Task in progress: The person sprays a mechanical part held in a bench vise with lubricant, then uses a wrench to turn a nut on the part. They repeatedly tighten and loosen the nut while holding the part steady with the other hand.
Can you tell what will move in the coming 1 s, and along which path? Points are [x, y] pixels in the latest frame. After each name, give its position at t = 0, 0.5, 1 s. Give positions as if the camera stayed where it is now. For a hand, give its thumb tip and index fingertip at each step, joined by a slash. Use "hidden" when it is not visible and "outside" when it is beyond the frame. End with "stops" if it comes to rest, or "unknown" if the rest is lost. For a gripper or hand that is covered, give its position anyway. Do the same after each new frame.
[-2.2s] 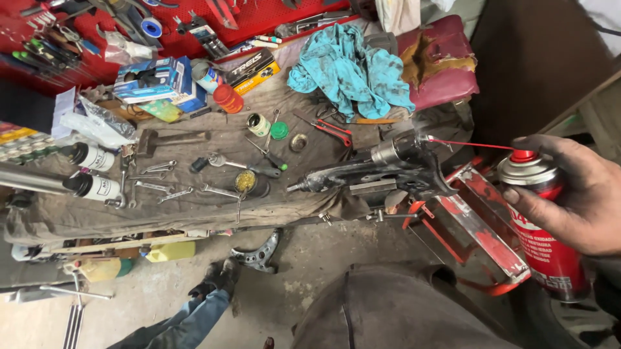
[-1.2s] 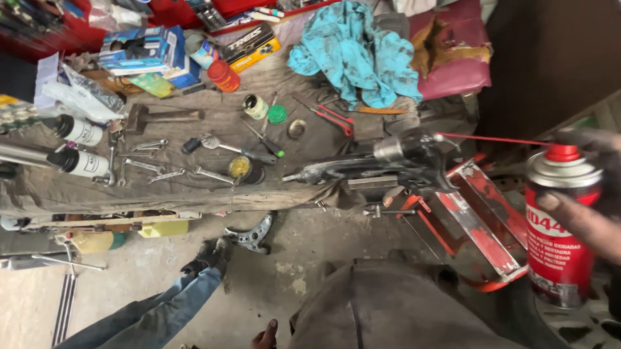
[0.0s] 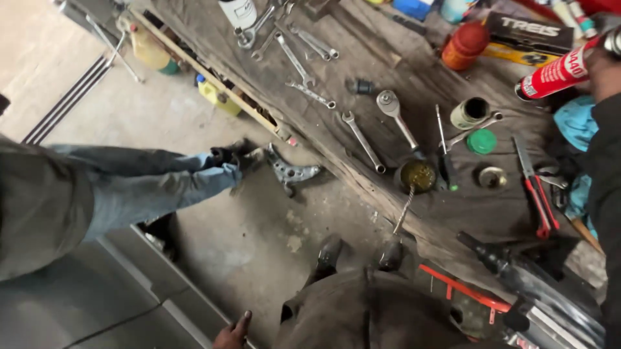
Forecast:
red lubricant spray can: [566, 71] [526, 61] [521, 56]
left hand: [248, 312]/[246, 316] [255, 309]/[252, 329] [256, 298]/[255, 317]
right hand: [562, 61]/[589, 35] [546, 57]/[580, 24] [438, 191]/[446, 138]

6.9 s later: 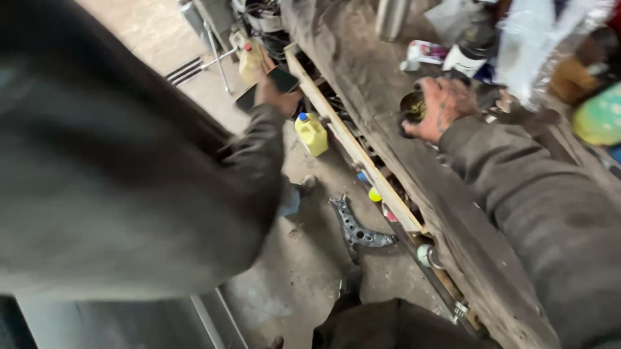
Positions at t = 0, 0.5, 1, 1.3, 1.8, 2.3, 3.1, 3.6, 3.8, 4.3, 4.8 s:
dark mate cup with metal straw: [417, 107] [407, 85] [407, 101] [407, 101] [407, 101] hidden hidden hidden hidden hidden hidden
long silver combination wrench: hidden hidden hidden [365, 273] outside outside outside outside outside outside outside
right hand: [403, 127]/[421, 84] [397, 124]/[419, 91] outside outside outside outside outside outside outside outside outside

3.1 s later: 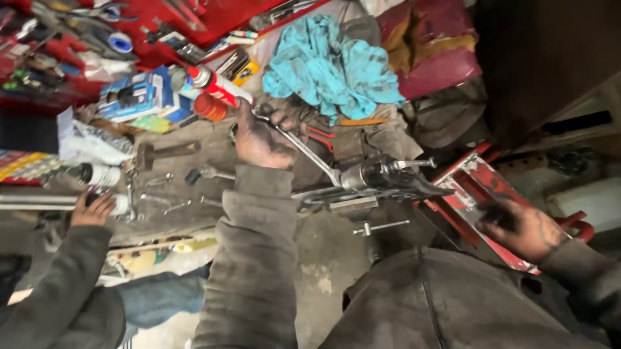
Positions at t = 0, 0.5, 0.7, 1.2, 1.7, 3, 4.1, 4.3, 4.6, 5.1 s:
long silver combination wrench: [299, 143] [300, 165] [300, 168] [302, 147] [299, 154] [293, 167] [289, 162] [294, 162] [287, 165] [284, 171]
small angled silver wrench: [420, 163] [409, 162] [414, 159] [417, 150] [413, 150] [420, 138] [423, 136] [423, 134] [427, 130] [408, 155]
left hand: [239, 99]/[267, 113] [244, 133]/[269, 146] [246, 132]/[267, 144] [251, 107]/[275, 119] [249, 117]/[272, 130] [254, 125]/[272, 143] [254, 121]/[272, 140] [260, 118]/[279, 139] [254, 123]/[274, 143] [249, 131]/[272, 150]
right hand: [479, 227]/[486, 209] [427, 173]/[431, 152] [425, 164]/[431, 153] [430, 152]/[434, 140] [423, 152]/[431, 148] [431, 142]/[436, 147] [442, 138]/[438, 149] [442, 136]/[438, 147] [443, 132]/[440, 146] [429, 165]/[432, 176]

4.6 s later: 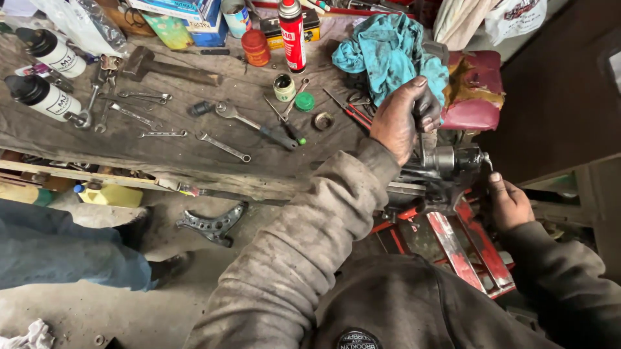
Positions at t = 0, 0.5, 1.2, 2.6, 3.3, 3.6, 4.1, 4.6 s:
long silver combination wrench: [420, 134] [416, 138] [417, 136] [394, 164] [413, 124] [406, 125] [408, 129] [412, 183]
small angled silver wrench: [490, 167] [493, 176] [491, 171] [481, 172] [478, 174] stops
left hand: [419, 80]/[416, 108] [413, 84]/[411, 114] [412, 87]/[411, 116] [415, 160]/[407, 169] [398, 43]/[405, 77] [392, 52]/[394, 83] [397, 54]/[397, 84] [415, 178]/[413, 191]
right hand: [495, 175]/[478, 186] [493, 193]/[483, 205] [495, 182]/[480, 189] [468, 178]/[474, 164] [462, 178]/[470, 163] [460, 177]/[471, 163] [460, 175]/[477, 162] [461, 175]/[477, 161]

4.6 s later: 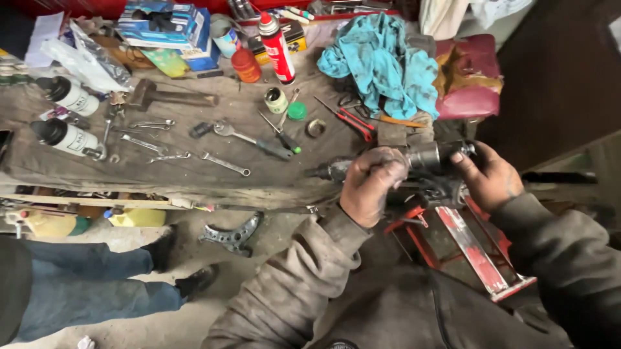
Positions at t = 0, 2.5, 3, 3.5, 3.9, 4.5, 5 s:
long silver combination wrench: [390, 169] [401, 93] [404, 97] [405, 93] [405, 91] [404, 94] [406, 115]
small angled silver wrench: [471, 149] hidden hidden hidden hidden hidden [486, 151]
left hand: [392, 163]/[394, 176] [378, 25]/[386, 42] [381, 28]/[389, 46] [382, 24]/[390, 43] [380, 23]/[390, 41] [378, 27]/[387, 46] [382, 53]/[391, 68]

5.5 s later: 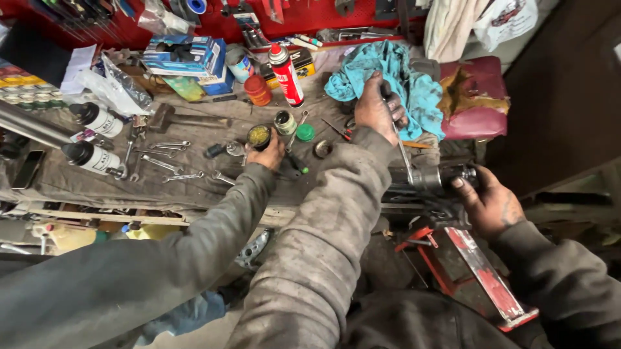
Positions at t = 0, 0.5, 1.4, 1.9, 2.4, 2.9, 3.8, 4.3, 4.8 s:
long silver combination wrench: [399, 139] [388, 185] [363, 152] [382, 133] [393, 142] [387, 135] [395, 144] [404, 152] [398, 146]
left hand: [375, 69]/[384, 90] [390, 202]/[388, 208] [331, 121]/[342, 142] [345, 66]/[360, 94] [366, 82]/[373, 94] [362, 78]/[369, 99] [368, 88]/[378, 97] [385, 98]/[394, 103] [390, 94]/[391, 103]
right hand: [457, 182]/[476, 166] [458, 182]/[475, 167] [454, 181]/[466, 165] stops

